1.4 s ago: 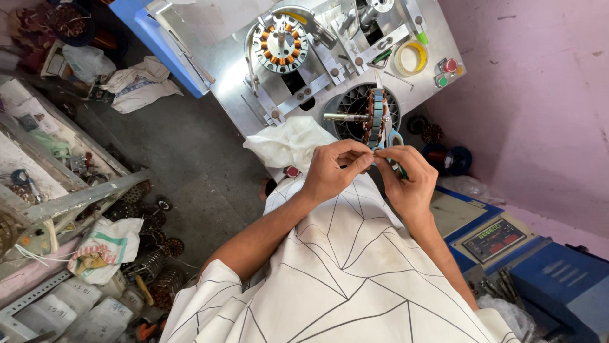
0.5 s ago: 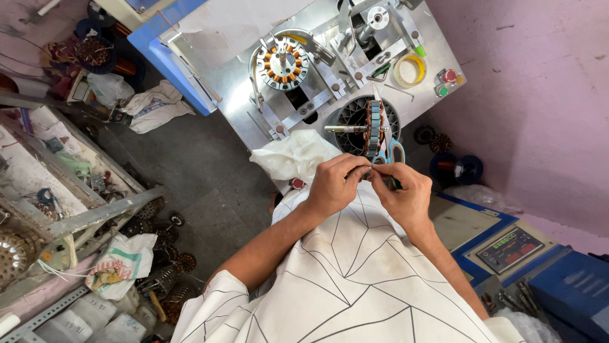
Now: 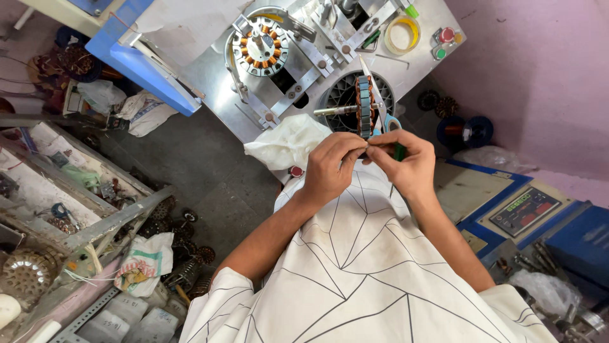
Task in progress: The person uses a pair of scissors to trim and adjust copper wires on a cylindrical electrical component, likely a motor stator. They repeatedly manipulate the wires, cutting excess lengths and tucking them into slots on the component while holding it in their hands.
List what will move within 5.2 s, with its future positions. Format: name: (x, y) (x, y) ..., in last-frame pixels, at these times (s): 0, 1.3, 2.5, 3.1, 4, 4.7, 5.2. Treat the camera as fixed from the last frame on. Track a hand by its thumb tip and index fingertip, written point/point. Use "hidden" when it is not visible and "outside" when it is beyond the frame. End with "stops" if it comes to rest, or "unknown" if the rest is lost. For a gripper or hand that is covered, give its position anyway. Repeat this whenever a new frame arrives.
green-handled screwdriver: (399, 153) hidden (408, 90) (437, 110) (407, 131) (413, 86) (449, 110)
small folded insulation paper: (366, 146) (374, 105) (376, 98) hidden hidden hidden hidden
left hand: (361, 148)/(360, 143) (363, 107)/(374, 89) (362, 122)/(373, 92) (370, 148)/(375, 76) (361, 119)/(376, 91) (358, 116)/(368, 95) (339, 103)/(334, 99)
right hand: (370, 148)/(372, 144) (377, 114)/(376, 101) (374, 109)/(380, 101) (438, 107)/(453, 95) (388, 123)/(419, 130) (390, 97)/(422, 66) (418, 104)/(441, 85)

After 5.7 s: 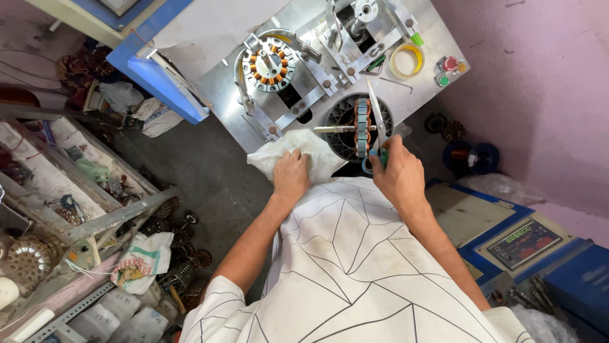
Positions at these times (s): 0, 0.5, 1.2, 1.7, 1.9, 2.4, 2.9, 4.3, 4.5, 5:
blue-handled scissors: (381, 131) (402, 147) (435, 133) (420, 144) (415, 150) (376, 170) (362, 175) (362, 178) (361, 177) (393, 164)
green-handled screwdriver: (384, 156) (422, 160) (446, 161) (428, 173) (418, 182) (394, 190) (381, 195) (381, 205) (382, 204) (412, 192)
small white insulation paper strip: hidden hidden hidden (300, 151) (303, 136) (321, 124) (334, 113) (337, 124) (336, 122) hidden
left hand: (302, 169)/(306, 160) (307, 168)/(307, 166) (308, 162)/(309, 160) (305, 149)/(309, 144) (304, 136)/(313, 133) (323, 126)/(319, 115) (332, 116)/(332, 105) (337, 127)/(337, 118) (338, 127)/(337, 118) (311, 185)/(312, 182)
right hand: (372, 159)/(387, 149) (399, 172)/(415, 157) (421, 157)/(431, 146) (404, 172)/(409, 159) (411, 190)/(396, 166) (371, 201)/(371, 186) (357, 203)/(358, 190) (357, 209)/(360, 201) (358, 210)/(360, 201) (388, 195)/(391, 187)

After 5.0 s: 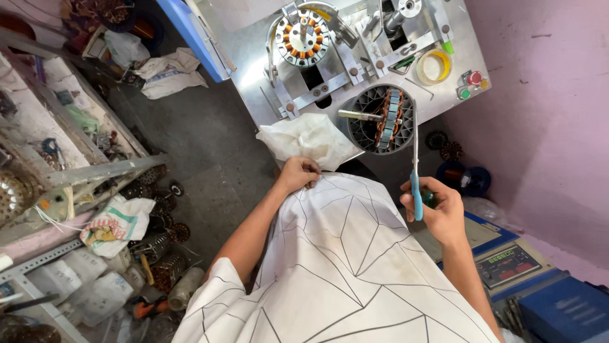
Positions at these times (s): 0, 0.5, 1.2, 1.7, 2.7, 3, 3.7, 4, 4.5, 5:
blue-handled scissors: (416, 167) (433, 147) (428, 145) (445, 139) (412, 159) (453, 164) (436, 159) (433, 159) (442, 162) (394, 181)
green-handled screwdriver: (427, 198) (435, 181) (436, 178) (449, 175) (406, 190) (435, 194) (426, 187) (422, 191) (426, 192) (409, 213)
small white insulation paper strip: hidden hidden hidden hidden hidden (397, 177) (388, 179) (385, 183) (390, 182) (364, 120)
left hand: (318, 176)/(320, 173) (260, 74)/(268, 82) outside (281, 5)/outside (380, 168)/(393, 154) (338, 172)/(324, 176) (317, 184)/(307, 174) (321, 183)/(309, 172) (388, 186)/(390, 174) (359, 125)/(360, 112)
right hand: (403, 197)/(406, 190) (407, 182)/(413, 170) (410, 181)/(414, 170) (419, 174)/(426, 162) (377, 179)/(394, 172) (405, 180)/(421, 175) (394, 178)/(411, 172) (392, 184)/(407, 176) (394, 184)/(410, 175) (380, 214)/(383, 202)

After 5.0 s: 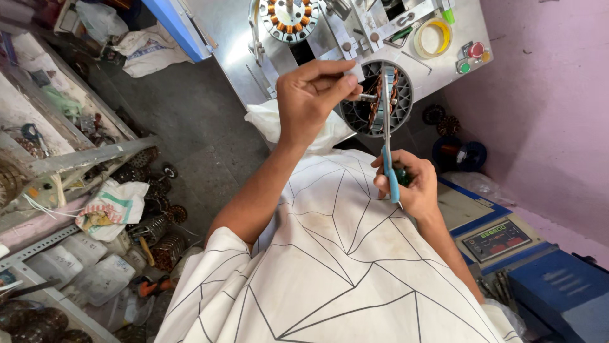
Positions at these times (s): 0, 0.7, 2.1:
blue-handled scissors: (387, 143) (377, 136) (421, 103)
small white insulation paper strip: (355, 73) (367, 64) (386, 140)
left hand: (350, 78)/(351, 64) (363, 68)/(363, 59) (380, 136)/(381, 132)
right hand: (373, 178)/(376, 166) (364, 172)/(369, 163) (390, 142)/(393, 137)

